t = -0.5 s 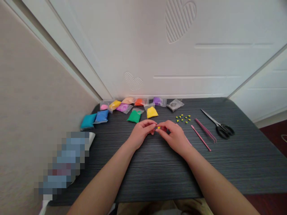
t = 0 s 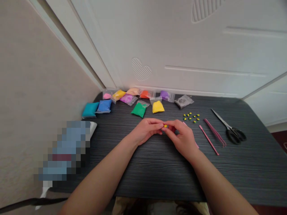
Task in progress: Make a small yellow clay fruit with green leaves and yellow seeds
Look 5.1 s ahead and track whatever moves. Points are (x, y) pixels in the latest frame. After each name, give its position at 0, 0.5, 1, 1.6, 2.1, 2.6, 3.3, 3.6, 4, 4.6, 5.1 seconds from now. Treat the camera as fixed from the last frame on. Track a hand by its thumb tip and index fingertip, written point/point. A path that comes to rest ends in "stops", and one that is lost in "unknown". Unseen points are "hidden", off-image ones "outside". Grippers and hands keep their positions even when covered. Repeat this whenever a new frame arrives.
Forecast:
small yellow clay piece: (165, 126) (163, 124) (165, 123) (163, 122) (158, 120) (160, 119) (165, 132) hidden hidden hidden hidden
left hand: (164, 126)/(167, 125) (162, 124)/(164, 124) (164, 126)/(165, 121) (163, 125)/(162, 122) (159, 117)/(160, 123) (161, 121)/(163, 118) (163, 141)/(166, 133) (172, 147)/(170, 132) (172, 152)/(169, 135) (173, 153)/(169, 135) (176, 141)/(172, 126)
right hand: (164, 129)/(162, 125) (166, 130)/(164, 122) (168, 127)/(166, 124) (171, 125)/(168, 120) (171, 124)/(169, 119) (172, 123)/(169, 118) (176, 120)/(173, 116) (179, 119)/(175, 114) (182, 116)/(179, 112) stops

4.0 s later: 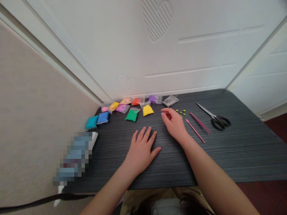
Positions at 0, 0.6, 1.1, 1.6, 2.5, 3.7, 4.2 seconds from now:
small yellow clay piece: hidden hidden hidden (158, 133) (156, 130) (131, 93) (130, 96)
left hand: (160, 146)/(157, 133) (161, 147)/(158, 132) (164, 137)/(160, 125) (161, 148)/(160, 135) (156, 133)/(159, 130) (126, 96)/(137, 90) (128, 104)/(139, 91)
right hand: (164, 114)/(161, 111) (163, 114)/(161, 112) (164, 114)/(161, 112) (164, 115)/(161, 113) (164, 114)/(161, 113) (135, 99)/(119, 77) (139, 103)/(123, 84)

